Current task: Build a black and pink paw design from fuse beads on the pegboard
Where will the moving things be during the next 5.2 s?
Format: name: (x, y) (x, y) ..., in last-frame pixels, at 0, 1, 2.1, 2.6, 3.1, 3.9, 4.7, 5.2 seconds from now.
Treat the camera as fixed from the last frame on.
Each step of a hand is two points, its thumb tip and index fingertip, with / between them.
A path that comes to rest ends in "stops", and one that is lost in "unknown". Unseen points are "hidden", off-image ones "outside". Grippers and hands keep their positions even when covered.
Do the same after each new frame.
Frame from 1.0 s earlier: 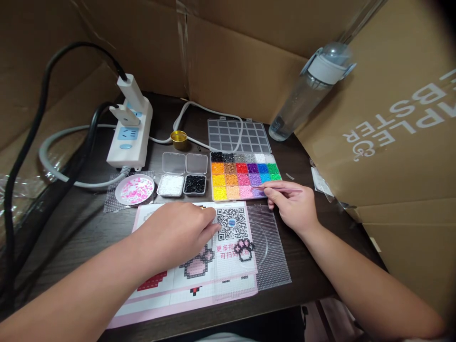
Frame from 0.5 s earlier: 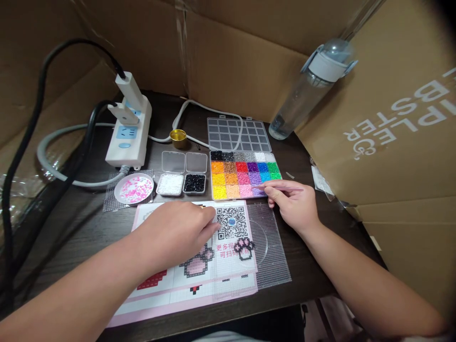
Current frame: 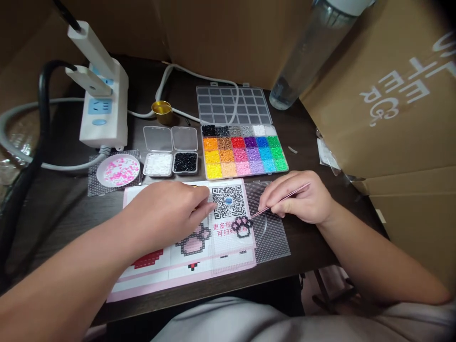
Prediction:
pink tweezers: (281, 199) (275, 203) (276, 199) (278, 163) (275, 163) (279, 181) (273, 201) (272, 201)
right hand: (268, 212)/(266, 210) (260, 218)/(257, 216) (261, 214)/(258, 211) (262, 164)/(258, 163) (261, 163)/(256, 164) (268, 186)/(265, 186) (257, 217)/(255, 214) (257, 217)/(256, 215)

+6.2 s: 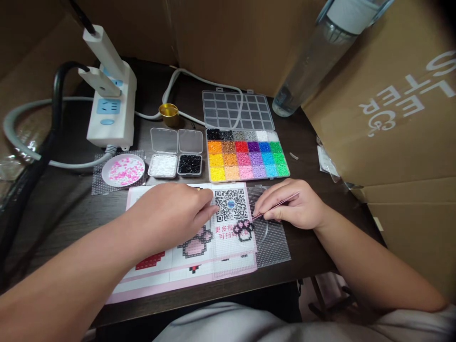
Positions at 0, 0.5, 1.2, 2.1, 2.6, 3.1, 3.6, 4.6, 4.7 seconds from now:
left hand: (211, 206)/(194, 215) (211, 207)/(193, 217) (233, 237)/(243, 231) (240, 241)/(242, 230) (238, 241)/(243, 228) (239, 239)/(243, 229) (237, 237)/(238, 231) stops

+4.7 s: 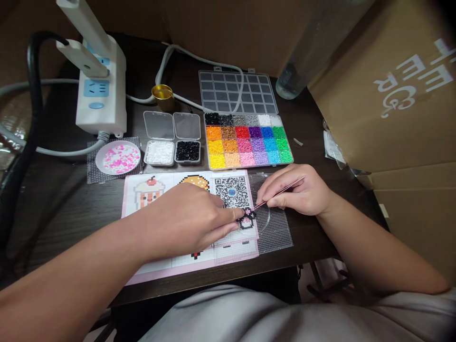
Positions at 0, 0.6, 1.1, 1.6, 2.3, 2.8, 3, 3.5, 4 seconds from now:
pink tweezers: (279, 193) (280, 193) (280, 192) (279, 193) (279, 193) (279, 193) (280, 190) (294, 159) (288, 146)
left hand: (238, 225)/(238, 219) (236, 226)/(239, 218) (236, 225)/(237, 219) (237, 225)/(238, 219) (236, 225)/(241, 217) (231, 213)/(215, 223) (224, 207)/(206, 218) (219, 202)/(191, 213) (214, 208)/(212, 203)
right hand: (264, 207)/(261, 205) (263, 207)/(260, 205) (263, 206)/(261, 204) (263, 207)/(261, 205) (263, 208)/(261, 206) (263, 209)/(261, 205) (266, 205)/(263, 201) (281, 164)/(276, 162) (273, 145)/(268, 143)

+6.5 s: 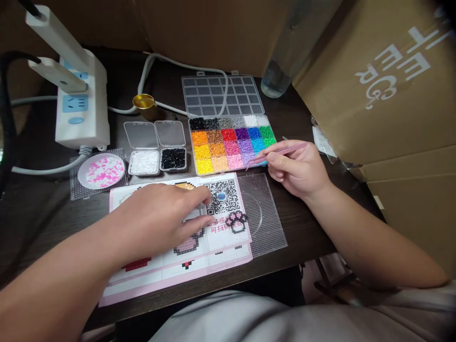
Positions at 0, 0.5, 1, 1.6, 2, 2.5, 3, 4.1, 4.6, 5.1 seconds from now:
pink tweezers: (275, 154) (272, 168) (271, 185) (279, 156) (282, 151) (275, 159) (273, 161) (270, 165) stops
left hand: (209, 218)/(201, 209) (207, 214)/(201, 208) (207, 216)/(202, 208) (192, 199)/(168, 217) (187, 188)/(162, 218) (199, 191)/(157, 224) (200, 193)/(157, 229) (193, 191)/(156, 226) (193, 191)/(165, 224) (192, 189)/(159, 226)
right hand: (264, 156)/(263, 157) (259, 177)/(255, 175) (259, 202)/(257, 200) (271, 156)/(267, 160) (272, 152)/(268, 154) (265, 165)/(259, 161) (264, 167)/(259, 162) (262, 169)/(257, 165) stops

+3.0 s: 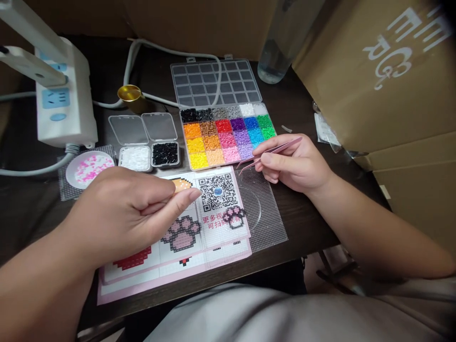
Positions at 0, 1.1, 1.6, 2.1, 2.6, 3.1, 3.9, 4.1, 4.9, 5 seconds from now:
pink tweezers: (269, 152) (266, 156) (267, 157) (268, 157) (267, 157) (271, 159) (266, 162) stops
left hand: (191, 190)/(146, 229) (183, 188)/(144, 226) (183, 188)/(155, 224) (182, 186)/(148, 226) (180, 186)/(145, 225) (172, 188)/(134, 219) (190, 212)/(141, 224) (191, 222)/(151, 227) (191, 227)/(161, 226) (191, 227)/(160, 227)
right hand: (259, 160)/(255, 154) (258, 162)/(253, 158) (257, 162)/(253, 158) (256, 164)/(252, 158) (257, 165)/(253, 159) (257, 166)/(255, 160) (255, 171)/(253, 166) stops

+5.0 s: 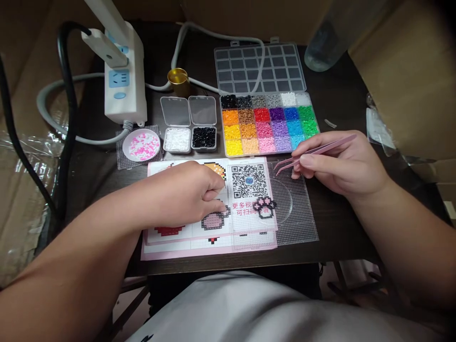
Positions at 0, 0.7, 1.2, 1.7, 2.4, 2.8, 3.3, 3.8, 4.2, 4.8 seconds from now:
pink tweezers: (314, 153) (314, 152) (314, 152) (312, 151) (318, 149) (318, 147) (320, 146) (318, 147) stops
left hand: (221, 208)/(196, 201) (222, 207)/(199, 202) (222, 203)/(199, 202) (219, 200)/(197, 202) (221, 199)/(195, 199) (219, 200)/(195, 199) (219, 200)/(196, 200) (222, 196)/(200, 202) (212, 195)/(207, 201) (213, 196)/(203, 201)
right hand: (296, 159)/(295, 156) (296, 160)/(295, 155) (294, 160)/(295, 155) (295, 159)/(293, 155) (307, 154)/(296, 152) (302, 153)/(296, 151) (306, 151)/(299, 148) (305, 152)/(297, 150) (300, 154)/(294, 151) (299, 156)/(293, 155)

